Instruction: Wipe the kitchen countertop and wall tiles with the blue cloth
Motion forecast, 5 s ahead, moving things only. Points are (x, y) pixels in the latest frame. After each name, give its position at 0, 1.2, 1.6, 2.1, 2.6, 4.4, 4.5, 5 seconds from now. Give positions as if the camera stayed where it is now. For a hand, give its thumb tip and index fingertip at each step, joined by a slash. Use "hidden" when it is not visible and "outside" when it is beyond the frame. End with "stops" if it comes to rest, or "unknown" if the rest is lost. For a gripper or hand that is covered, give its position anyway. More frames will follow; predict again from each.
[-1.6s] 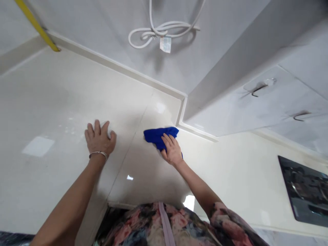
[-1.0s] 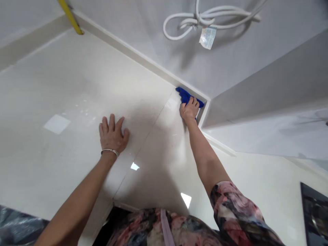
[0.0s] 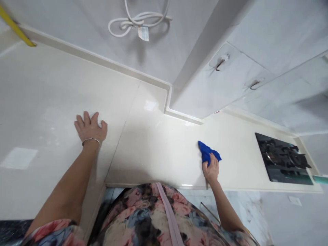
blue cloth: (209, 153) (151, 147) (158, 147) (164, 154) (120, 129) (74, 76) (61, 74) (10, 83)
left hand: (103, 121)/(96, 114) (139, 152)/(135, 140) (158, 157)/(147, 147) (140, 157)/(134, 154) (70, 118)/(64, 109) (87, 76)/(85, 70) (76, 73)/(72, 68) (25, 82)/(18, 75)
right hand: (205, 161)/(208, 152) (165, 162)/(165, 152) (166, 158)/(167, 156) (179, 151)/(178, 145) (140, 147)/(143, 131) (170, 152)/(170, 147) unknown

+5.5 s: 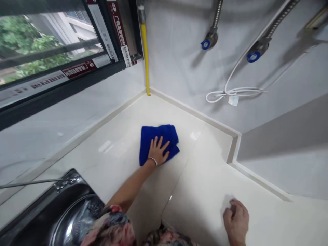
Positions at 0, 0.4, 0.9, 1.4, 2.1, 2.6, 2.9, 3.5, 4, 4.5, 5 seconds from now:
blue cloth: (158, 143) (186, 184) (118, 171) (88, 151) (142, 111) (165, 115) (183, 139) (183, 173) (129, 138) (113, 153) (139, 181)
left hand: (168, 152)/(169, 142) (194, 207)/(197, 189) (124, 176)/(119, 166) (99, 143)/(86, 145) (155, 111)/(147, 107) (174, 121)/(172, 113) (192, 151)/(192, 139) (186, 183)/(189, 170) (132, 143)/(129, 135) (124, 158)/(117, 149) (147, 196)/(143, 180)

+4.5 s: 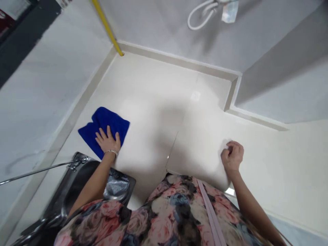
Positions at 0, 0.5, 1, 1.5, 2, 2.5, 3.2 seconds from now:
blue cloth: (104, 131) (139, 148) (174, 148) (203, 129) (199, 146) (204, 120) (209, 92)
left hand: (117, 133)/(108, 127) (150, 158)/(143, 146) (185, 162)/(183, 147) (214, 143)/(213, 129) (207, 162)/(208, 148) (212, 128)/(210, 117) (219, 97)/(221, 92)
right hand: (228, 150)/(227, 145) (226, 150)/(227, 144) (226, 149)/(226, 143) (226, 148)/(225, 142) (225, 149)/(224, 143) (258, 194)/(262, 185) (256, 195)/(266, 185)

